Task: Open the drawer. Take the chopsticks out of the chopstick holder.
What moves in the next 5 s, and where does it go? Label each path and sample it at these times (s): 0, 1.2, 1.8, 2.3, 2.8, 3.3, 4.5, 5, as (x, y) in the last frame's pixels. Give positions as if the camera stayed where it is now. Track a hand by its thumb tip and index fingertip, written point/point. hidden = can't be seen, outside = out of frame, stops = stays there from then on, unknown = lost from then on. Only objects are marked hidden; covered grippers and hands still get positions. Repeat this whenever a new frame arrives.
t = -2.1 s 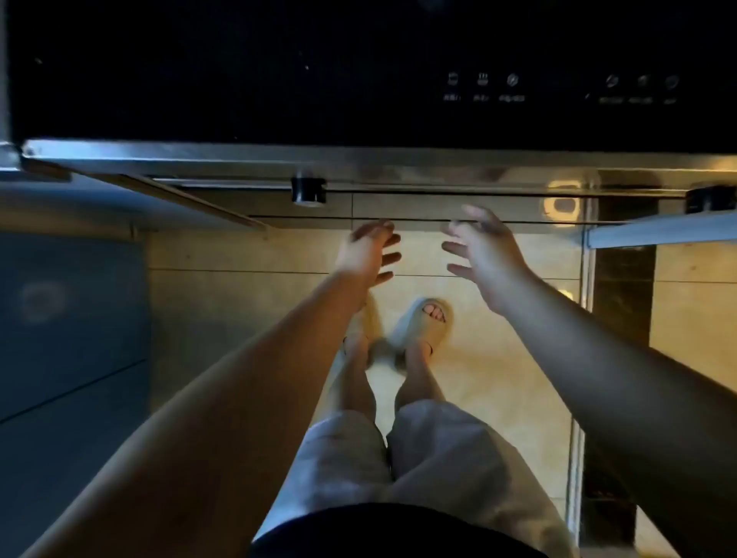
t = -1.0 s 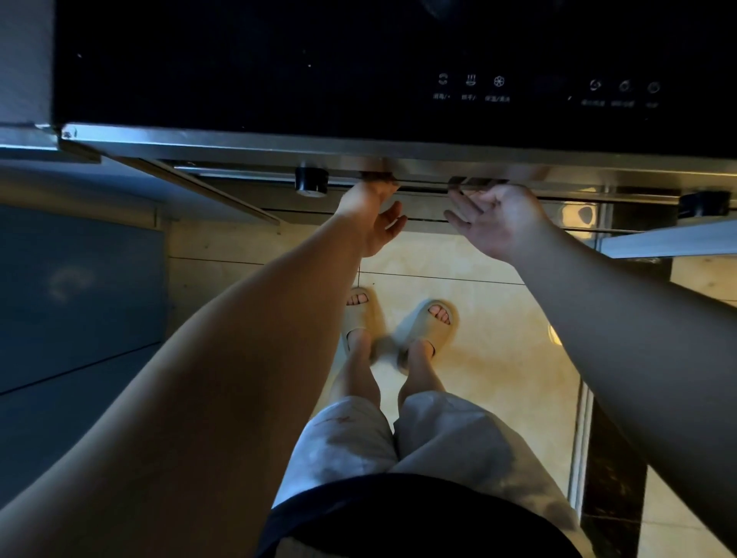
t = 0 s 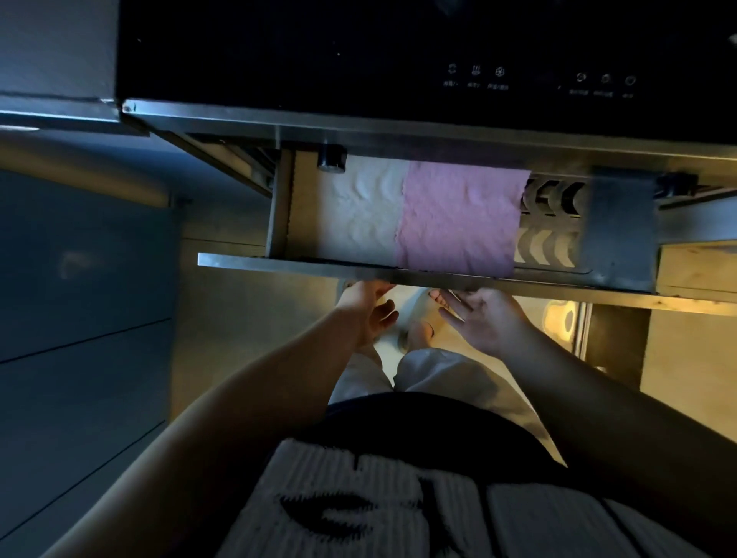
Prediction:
stainless steel drawer: (466, 230) (440, 264) stops
left hand: (387, 289)/(394, 287) (355, 329)/(341, 311) (156, 513)/(84, 496) outside outside outside outside outside
right hand: (469, 306)/(457, 283) (411, 317)/(398, 281) (197, 510)/(124, 435) outside outside outside outside outside

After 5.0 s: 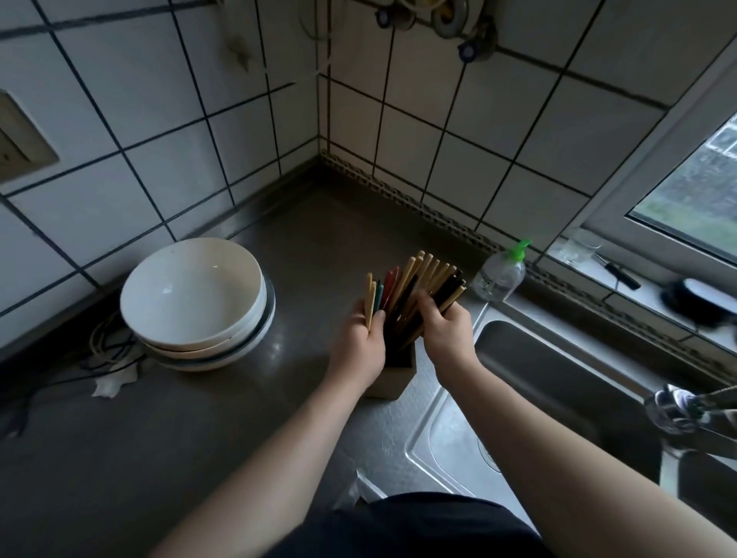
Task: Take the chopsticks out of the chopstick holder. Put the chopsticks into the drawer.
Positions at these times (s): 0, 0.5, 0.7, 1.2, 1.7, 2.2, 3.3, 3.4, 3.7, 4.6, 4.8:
small bunch of wooden chopsticks: (370, 313) (366, 304) (365, 302) (372, 289) (466, 310) outside hidden hidden hidden outside outside
bunch of black and wooden chopsticks: (428, 311) (442, 316) (446, 317) (502, 306) outside hidden hidden hidden hidden hidden hidden
left hand: (380, 308)/(381, 310) (378, 294)/(382, 303) (375, 296)/(383, 286) (386, 284)/(385, 251) (497, 299)/(506, 241) outside unknown
right hand: (421, 290)/(409, 299) (450, 284)/(435, 284) (459, 280)/(443, 286) (539, 263)/(518, 256) outside unknown

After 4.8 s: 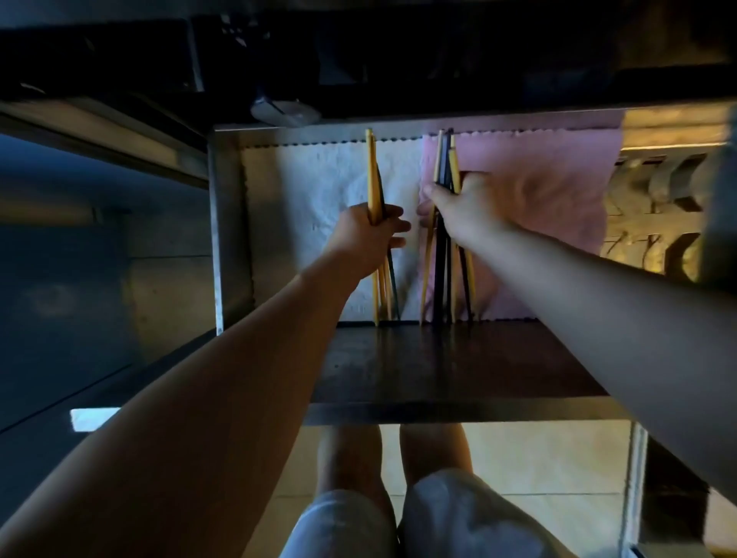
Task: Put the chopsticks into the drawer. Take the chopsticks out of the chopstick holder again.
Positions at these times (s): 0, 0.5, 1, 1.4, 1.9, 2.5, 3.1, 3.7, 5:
small bunch of wooden chopsticks: (378, 228) (391, 235) (393, 261) (393, 261) (393, 261) hidden hidden hidden hidden
bunch of black and wooden chopsticks: (447, 228) (434, 235) (447, 263) (447, 263) (447, 263) hidden hidden hidden hidden
left hand: (392, 222)/(397, 219) (390, 247)/(385, 243) (410, 328)/(362, 272) outside/(24, 421) unknown
right hand: (430, 186)/(436, 205) (436, 222)/(450, 214) (494, 273)/(510, 196) outside/(379, 308) unknown

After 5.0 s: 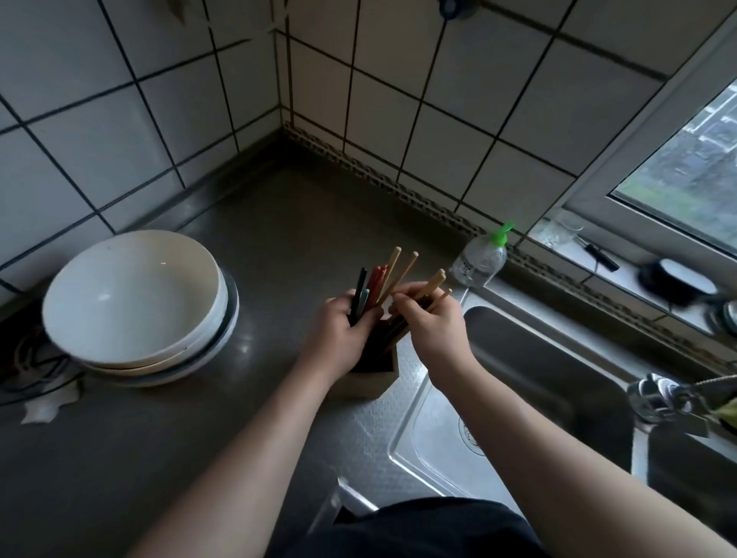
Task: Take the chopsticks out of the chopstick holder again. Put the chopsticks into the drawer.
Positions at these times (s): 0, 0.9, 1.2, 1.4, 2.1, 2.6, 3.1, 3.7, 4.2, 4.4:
bunch of red, teal and wooden chopsticks: (370, 297) (352, 296) (348, 282) (330, 264) (421, 240) outside hidden hidden hidden hidden
large bunch of mostly wooden chopsticks: (412, 311) (410, 305) (417, 310) (428, 304) (659, 336) outside hidden hidden hidden hidden
left hand: (382, 307)/(385, 304) (360, 302)/(370, 300) (355, 293)/(368, 286) (343, 276)/(355, 270) (434, 240)/(449, 231) outside unknown
right hand: (398, 298)/(394, 296) (391, 293)/(382, 299) (419, 283)/(397, 285) (441, 269)/(420, 268) (725, 299)/(674, 276) outside unknown

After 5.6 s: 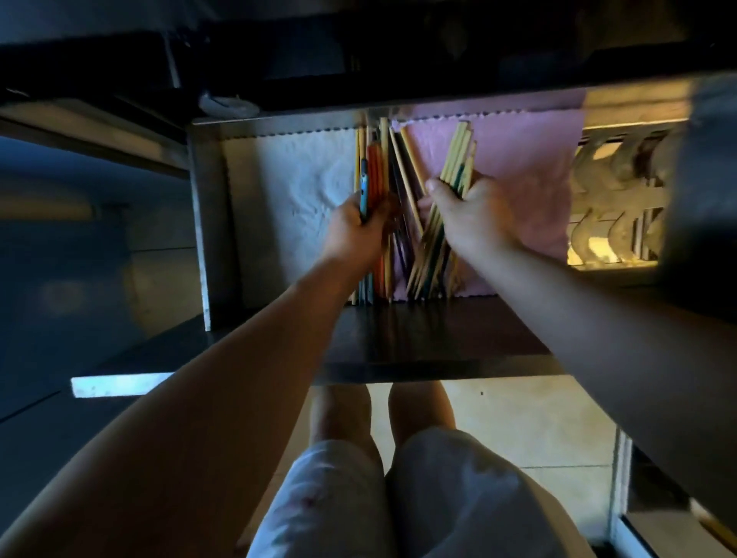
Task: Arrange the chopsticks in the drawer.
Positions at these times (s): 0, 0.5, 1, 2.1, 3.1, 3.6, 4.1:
large bunch of mostly wooden chopsticks: (443, 213) (414, 215) (414, 215) (414, 215) hidden hidden hidden
handful of light wooden chopsticks: hidden hidden hidden (356, 209) (333, 217) (357, 208) (342, 222)
left hand: (391, 203)/(390, 203) (350, 224)/(341, 214) (366, 223)/(356, 226) (368, 222)/(364, 229) (342, 215)/(349, 219) (371, 219)/(369, 230) (348, 220)/(350, 227)

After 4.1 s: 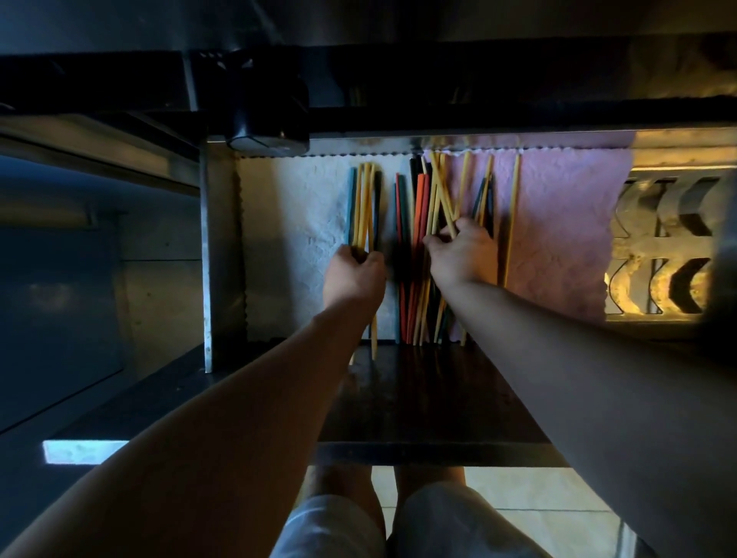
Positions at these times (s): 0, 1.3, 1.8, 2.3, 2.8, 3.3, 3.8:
handful of light wooden chopsticks: (364, 255) (431, 245) (435, 245) (405, 247) (400, 247) (430, 244) (421, 254)
handful of light wooden chopsticks: (453, 236) (516, 246) (505, 252) (494, 244) (480, 242) (532, 239) (547, 236)
left hand: (372, 255)/(372, 261) (458, 251)/(440, 254) (455, 251)/(439, 259) (420, 258)/(418, 260) (407, 245)/(404, 255) (465, 242)/(454, 256) (438, 240)/(439, 260)
right hand: (429, 230)/(441, 232) (489, 232)/(493, 242) (479, 240)/(482, 243) (467, 238)/(470, 248) (451, 244)/(461, 245) (529, 216)/(526, 236) (524, 229)/(544, 228)

